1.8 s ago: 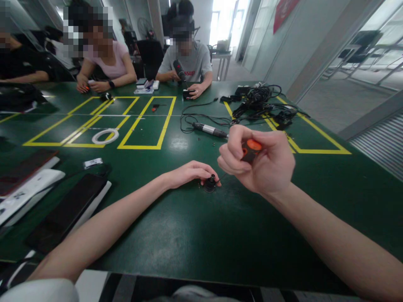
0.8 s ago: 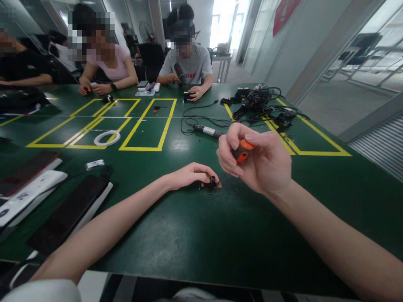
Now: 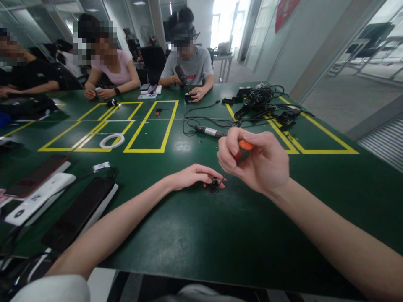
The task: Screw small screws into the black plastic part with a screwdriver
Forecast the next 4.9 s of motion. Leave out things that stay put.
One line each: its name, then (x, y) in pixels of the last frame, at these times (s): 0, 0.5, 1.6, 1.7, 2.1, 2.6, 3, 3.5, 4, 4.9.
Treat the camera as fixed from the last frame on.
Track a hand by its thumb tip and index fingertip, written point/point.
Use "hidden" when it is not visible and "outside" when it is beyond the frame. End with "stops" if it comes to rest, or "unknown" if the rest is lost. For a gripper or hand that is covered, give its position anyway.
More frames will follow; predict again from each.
right hand: (243, 132)/(242, 156) (243, 127)/(242, 156) (241, 129)/(240, 152) (238, 126)/(241, 153) (237, 123)/(237, 153) (241, 118)/(234, 149) (241, 116)/(234, 148) (240, 119)/(235, 146) (235, 118)/(237, 150) (235, 126)/(238, 152)

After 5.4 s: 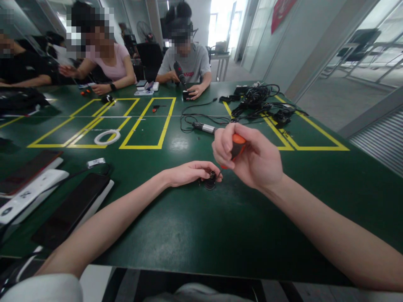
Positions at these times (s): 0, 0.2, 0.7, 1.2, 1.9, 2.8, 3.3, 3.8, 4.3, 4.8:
right hand: (232, 114)/(236, 145) (238, 113)/(237, 141) (237, 117)/(235, 141) (235, 122)/(235, 141) (236, 113)/(234, 143) (235, 117)/(233, 141) (230, 116)/(230, 138) (228, 121)/(233, 141) (232, 117)/(237, 144) (230, 122)/(231, 147)

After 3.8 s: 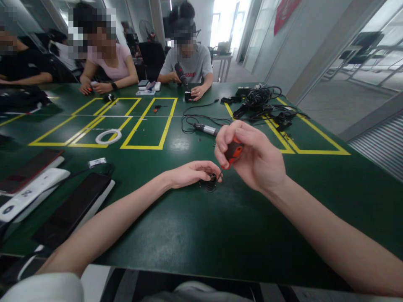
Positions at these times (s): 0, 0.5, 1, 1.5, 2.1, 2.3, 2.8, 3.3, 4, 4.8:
right hand: (231, 125)/(235, 145) (235, 121)/(239, 148) (233, 126)/(233, 151) (232, 118)/(229, 143) (231, 125)/(227, 145) (232, 123)/(229, 140) (231, 126)/(235, 143) (229, 128)/(231, 144) (235, 119)/(230, 139) (226, 131)/(226, 140)

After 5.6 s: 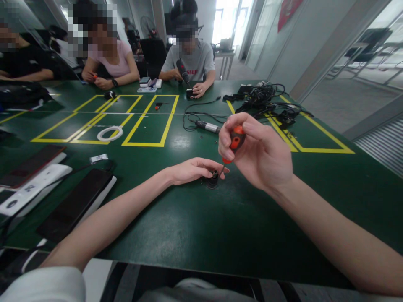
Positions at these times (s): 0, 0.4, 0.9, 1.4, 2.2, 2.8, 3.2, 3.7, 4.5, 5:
right hand: (236, 123)/(232, 132) (235, 123)/(229, 137) (234, 123)/(230, 140) (235, 121)/(231, 140) (235, 120)/(233, 139) (237, 117)/(233, 140) (241, 114)/(232, 138) (238, 111)/(235, 141) (236, 118)/(236, 145) (236, 114)/(235, 139)

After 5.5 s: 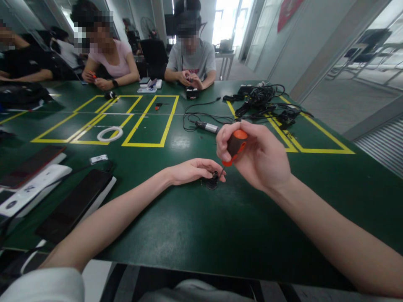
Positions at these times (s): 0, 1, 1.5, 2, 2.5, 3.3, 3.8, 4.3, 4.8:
orange and black screwdriver: (234, 148) (241, 146) (241, 146) (239, 148) (249, 146) (242, 148) (244, 148) stops
left hand: (216, 179)/(223, 176) (215, 179)/(223, 173) (213, 183)/(221, 176) (213, 193)/(221, 182) stops
right hand: (238, 113)/(231, 139) (246, 107)/(238, 137) (246, 112)/(238, 140) (242, 116)/(241, 145) (244, 119)/(248, 153) (237, 121)/(240, 146) (244, 119)/(241, 151) (257, 112)/(241, 151) (258, 110)/(237, 149)

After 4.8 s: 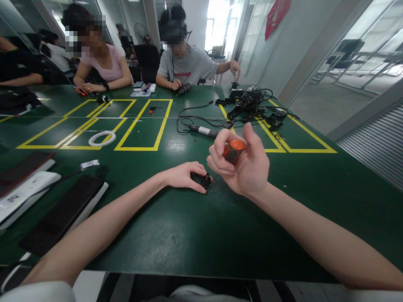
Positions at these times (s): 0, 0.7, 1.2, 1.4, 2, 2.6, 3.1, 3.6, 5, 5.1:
orange and black screwdriver: (232, 152) (222, 154) (226, 151) (229, 154) (234, 160) (227, 154) (227, 152) (220, 158) (244, 175) (242, 171)
right hand: (241, 116)/(225, 152) (202, 176)/(213, 176) (212, 176)/(207, 167) (212, 177)/(214, 174) (208, 178)/(214, 174) (211, 176)/(216, 172) (213, 174)/(216, 174) (210, 177)/(211, 169) (213, 178)/(218, 177) (214, 178)/(220, 182)

